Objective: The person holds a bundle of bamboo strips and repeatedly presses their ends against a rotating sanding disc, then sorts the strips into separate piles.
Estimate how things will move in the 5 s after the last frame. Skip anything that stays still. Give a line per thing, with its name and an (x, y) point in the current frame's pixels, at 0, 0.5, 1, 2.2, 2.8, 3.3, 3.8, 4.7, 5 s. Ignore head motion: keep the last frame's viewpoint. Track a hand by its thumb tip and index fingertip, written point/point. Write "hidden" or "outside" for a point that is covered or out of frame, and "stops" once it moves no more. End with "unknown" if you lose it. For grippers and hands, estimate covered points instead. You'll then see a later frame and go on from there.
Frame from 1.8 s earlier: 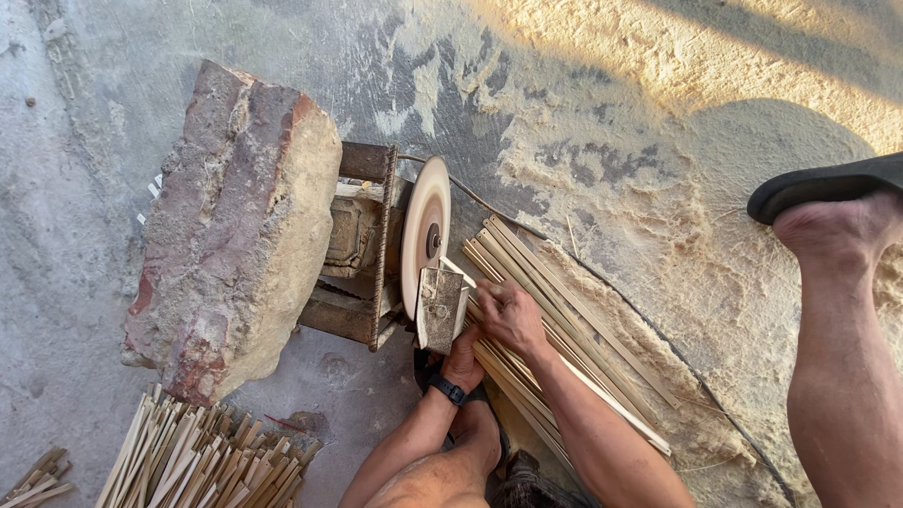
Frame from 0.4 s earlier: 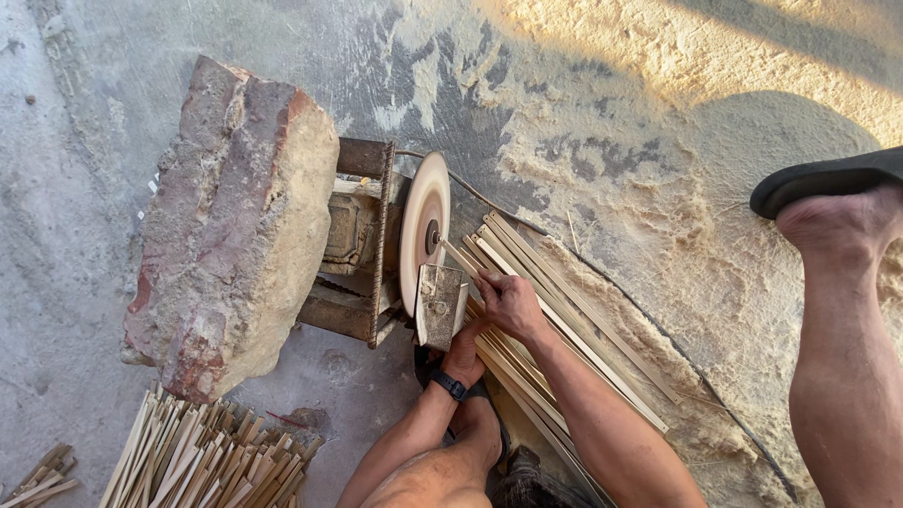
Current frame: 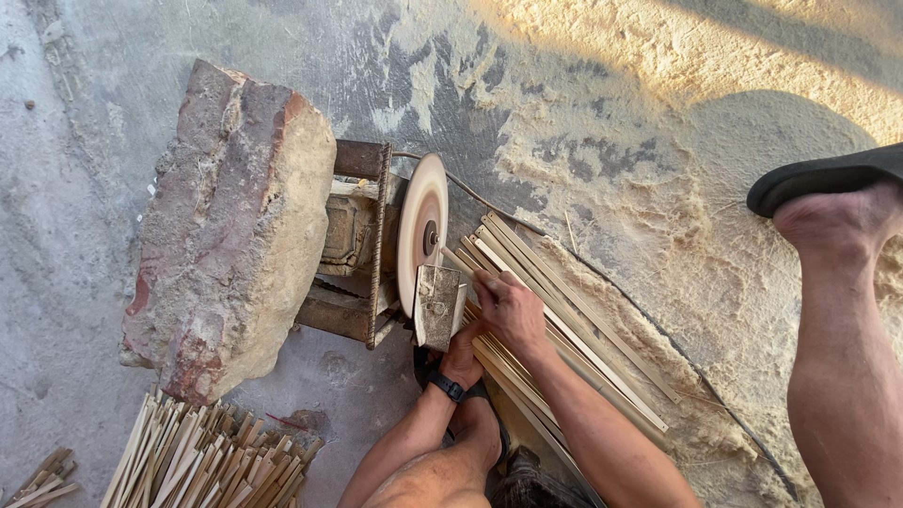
bundle of bamboo strips: (516, 384) (535, 392) (519, 380) (532, 387) (531, 388) (531, 393) (517, 384) (531, 385) (522, 386)
right hand: (477, 288)/(477, 276) (521, 309)/(520, 311) (479, 292)/(477, 290) (503, 329)/(498, 321) (502, 336)/(503, 333) (490, 284)/(489, 282) (475, 282)/(474, 273) (511, 295)/(505, 290) (477, 284)/(473, 276)

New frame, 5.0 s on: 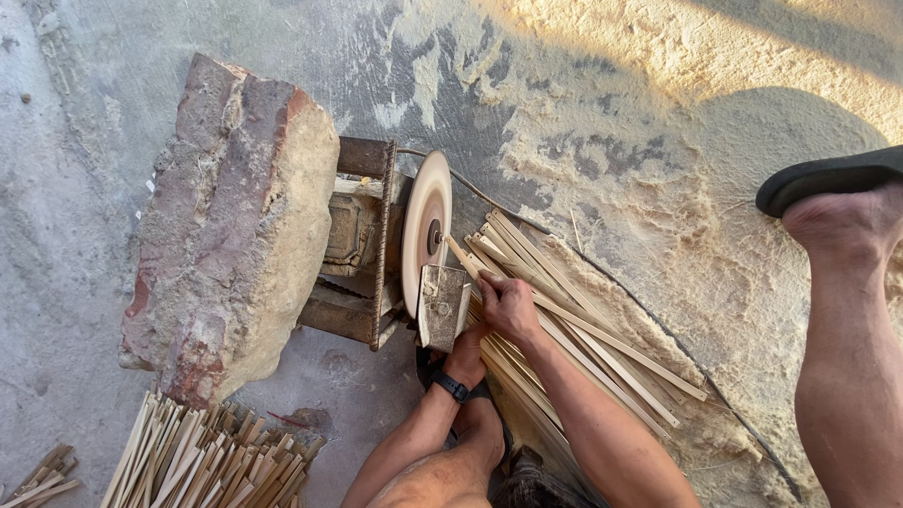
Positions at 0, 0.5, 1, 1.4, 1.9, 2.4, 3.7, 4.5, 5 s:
thin bamboo strip: hidden hidden (572, 378) (603, 381) (570, 356) (572, 361) hidden hidden hidden
thin bamboo strip: hidden hidden hidden hidden hidden hidden hidden (566, 379) (534, 344)
right hand: (478, 284)/(474, 276) (480, 281)/(478, 264) (508, 339)/(511, 335) (505, 299)/(505, 294) (477, 286)/(476, 281) (495, 282)/(497, 265) (484, 289)/(487, 274) (521, 326)/(516, 321) (482, 291)/(479, 280)

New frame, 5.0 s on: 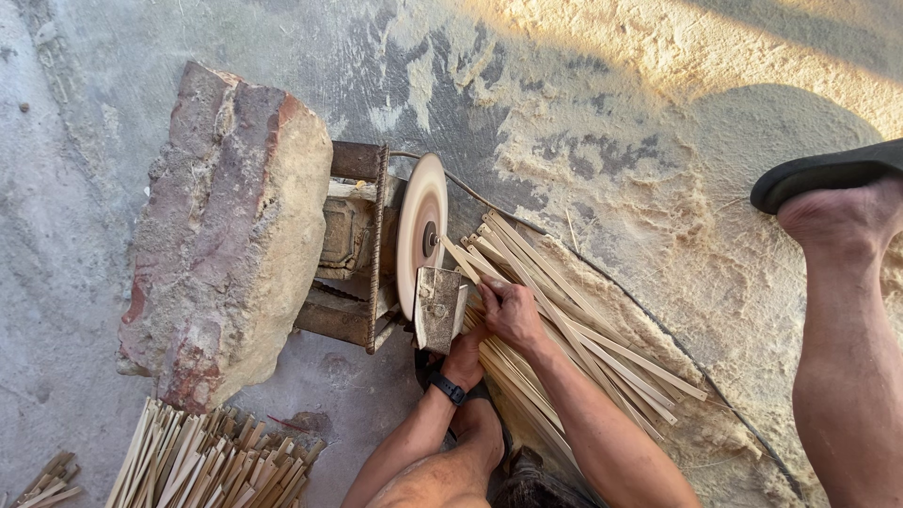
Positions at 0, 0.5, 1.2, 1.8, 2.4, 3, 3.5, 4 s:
thin bamboo strip: hidden hidden hidden hidden hidden hidden (569, 387) (533, 349)
right hand: (481, 290)/(478, 280) (482, 293)/(482, 279) (478, 294)/(474, 289) (478, 295)/(477, 280) (495, 294)/(491, 290) (477, 285)/(476, 272) (514, 340)/(513, 335) (479, 294)/(474, 279)

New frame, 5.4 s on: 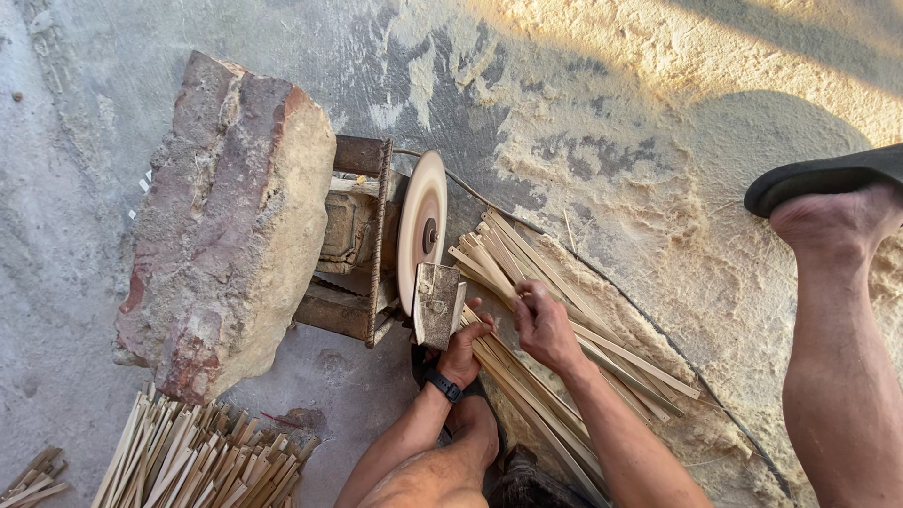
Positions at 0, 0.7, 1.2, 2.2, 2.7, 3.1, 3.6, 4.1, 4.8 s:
thin bamboo strip: hidden hidden hidden hidden hidden (566, 367) (545, 345) (557, 350) hidden
left hand: (487, 326)/(481, 299) (486, 330)/(491, 322) (486, 324)/(496, 317) (484, 326)/(489, 315) (485, 326)/(494, 320) (487, 326)/(491, 317) (487, 330)/(493, 321) (488, 324)/(487, 310) (485, 325)/(491, 315)
right hand: (516, 303)/(516, 297) (483, 282)/(485, 269) (496, 321)/(501, 312) (473, 292)/(470, 281) (487, 292)/(490, 276) (506, 311)/(509, 313) (477, 293)/(476, 285) (497, 299)/(505, 283) (478, 297)/(474, 286)

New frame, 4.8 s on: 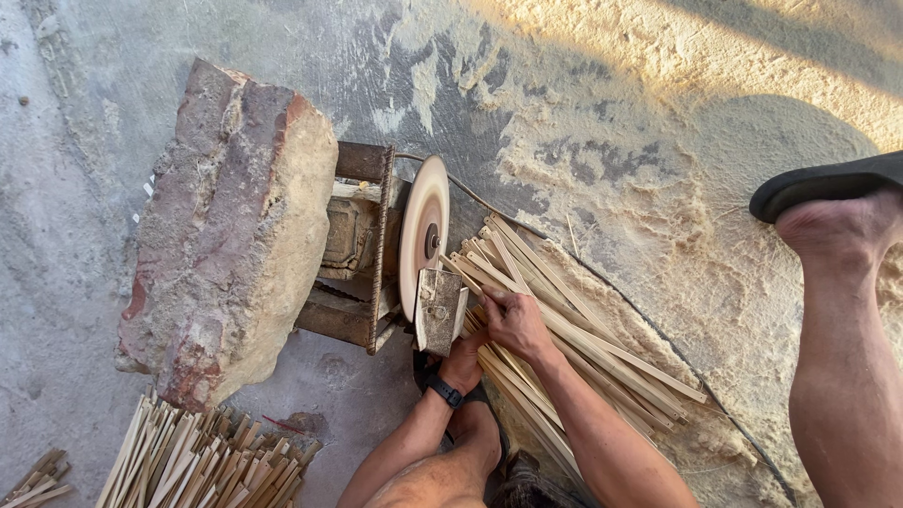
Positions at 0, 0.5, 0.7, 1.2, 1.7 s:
thin bamboo strip: hidden hidden (564, 391) (535, 356) (559, 349)
right hand: (482, 300)/(479, 288) (500, 306)/(504, 288) (506, 343)/(511, 345) (476, 296)/(472, 293) (479, 290)/(480, 272)

